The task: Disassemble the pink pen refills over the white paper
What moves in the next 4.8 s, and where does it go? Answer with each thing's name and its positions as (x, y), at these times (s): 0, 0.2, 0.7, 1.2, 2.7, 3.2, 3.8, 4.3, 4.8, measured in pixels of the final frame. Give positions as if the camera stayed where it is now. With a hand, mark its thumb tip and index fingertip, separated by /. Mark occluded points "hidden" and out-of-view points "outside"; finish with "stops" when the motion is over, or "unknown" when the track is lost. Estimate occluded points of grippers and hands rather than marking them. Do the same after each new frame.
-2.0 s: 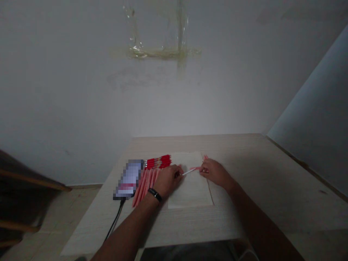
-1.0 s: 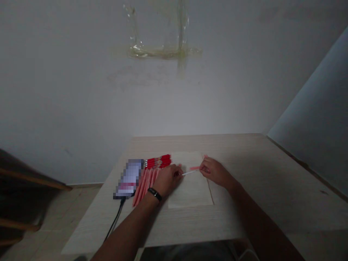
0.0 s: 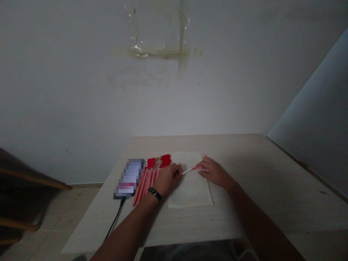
pink pen: (198, 167) (199, 174) (204, 164) (203, 166) (191, 172) (191, 170) (200, 166) (202, 165) (193, 169)
thin white pen refill: (187, 171) (187, 170) (189, 170) (189, 170) (186, 171) hidden hidden (193, 163) hidden
left hand: (181, 176)/(182, 175) (181, 176)/(182, 175) (180, 176)/(182, 176) (180, 176)/(182, 176) (187, 174)/(188, 169) (189, 169)/(188, 159) (182, 171)/(182, 166) (182, 171)/(184, 168) (183, 175)/(188, 172)
right hand: (200, 172)/(198, 170) (199, 174)/(199, 172) (203, 165)/(204, 165) (201, 167)/(202, 167) (192, 174)/(190, 173) (194, 172)/(194, 172) (198, 168)/(197, 168) (204, 167)/(201, 166) (199, 169)/(196, 168)

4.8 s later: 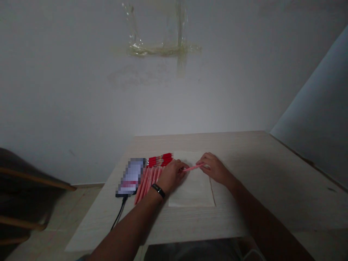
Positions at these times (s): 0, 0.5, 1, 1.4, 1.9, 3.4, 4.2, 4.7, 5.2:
pink pen: (194, 167) (193, 167) (194, 166) (194, 167) (193, 168) (186, 165) (186, 165) (199, 163) (197, 166)
left hand: (184, 173)/(188, 170) (184, 172)/(188, 170) (183, 171)/(187, 169) (184, 172)/(187, 169) (185, 172)/(188, 170) (188, 167)/(186, 165) (189, 168)/(188, 166) (190, 169)/(186, 169) (187, 186)/(187, 169)
right hand: (200, 167)/(197, 166) (199, 167)/(196, 162) (200, 166)/(201, 164) (199, 167)/(202, 167) (199, 166)/(203, 171) (198, 169)/(197, 168) (195, 172)/(194, 169) (204, 159)/(200, 159) (196, 164)/(198, 170)

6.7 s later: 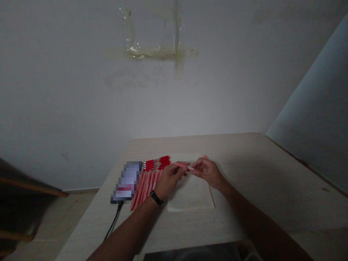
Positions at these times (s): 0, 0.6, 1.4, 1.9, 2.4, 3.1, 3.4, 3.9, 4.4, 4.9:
pink pen: (188, 167) (188, 165) (188, 166) (188, 167) (188, 168) (188, 170) (187, 170) (205, 162) (214, 167) (214, 167)
left hand: (187, 168)/(189, 168) (179, 161)/(182, 160) (179, 161)/(181, 161) (179, 161)/(182, 162) (180, 162)/(182, 162) (185, 166)/(186, 166) (187, 168)/(186, 167) (188, 180)/(190, 171) (186, 188)/(190, 174) (186, 187)/(190, 175)
right hand: (192, 172)/(194, 169) (198, 168)/(195, 166) (197, 170)/(194, 167) (196, 171)/(195, 169) (196, 171)/(195, 170) (193, 174)/(193, 173) (192, 178)/(191, 173) (205, 165)/(204, 163) (217, 169)/(216, 168) (216, 169)/(216, 168)

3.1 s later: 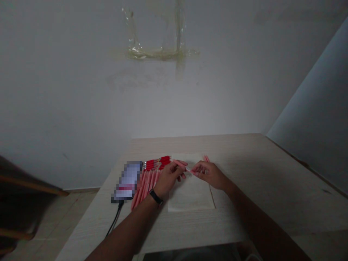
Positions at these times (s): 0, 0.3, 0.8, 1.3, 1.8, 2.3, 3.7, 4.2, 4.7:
pink pen: (189, 170) (188, 170) (205, 162) (215, 167) (215, 167) (213, 165) stops
left hand: (186, 166)/(187, 166) (188, 168)/(187, 167) (189, 180)/(191, 171) (187, 188)/(191, 175) (186, 187)/(191, 175) (188, 186)/(191, 175) (190, 183)/(192, 175) stops
right hand: (194, 174)/(194, 173) (193, 178)/(192, 173) (206, 166)/(205, 163) (218, 170)/(217, 169) (217, 169)/(216, 168) (210, 167)/(215, 167) (214, 166)/(217, 168) (209, 171)/(215, 173) (209, 171)/(215, 173)

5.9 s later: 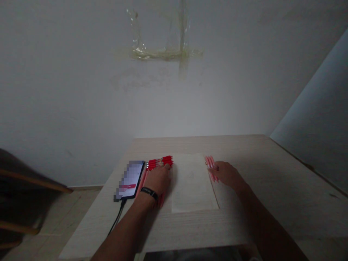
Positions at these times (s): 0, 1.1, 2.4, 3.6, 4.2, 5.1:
pink pen: hidden (180, 186) (191, 168) (193, 174) (193, 172) (193, 171)
left hand: (167, 176)/(169, 171) (182, 170)/(180, 174) (185, 171)/(187, 170) (186, 176)/(189, 177) (187, 174)/(189, 176) (186, 172)/(188, 172)
right hand: (210, 169)/(216, 175) (199, 170)/(206, 173) (199, 169)/(201, 173) (197, 173)/(201, 177) (196, 174)/(200, 174) (198, 171)/(201, 172)

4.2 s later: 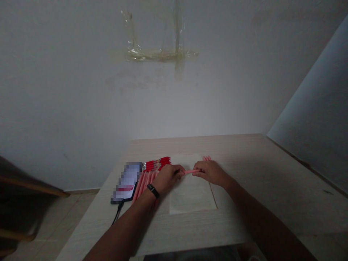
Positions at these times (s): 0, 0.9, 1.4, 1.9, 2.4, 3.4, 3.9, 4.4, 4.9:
right hand: (193, 174)/(197, 174) (195, 171)/(197, 172) (197, 171)/(198, 169) (196, 168)/(198, 172) (196, 168)/(198, 172) (194, 172)/(194, 170) (195, 173)/(195, 172) (196, 174)/(195, 171) (200, 176)/(192, 173)

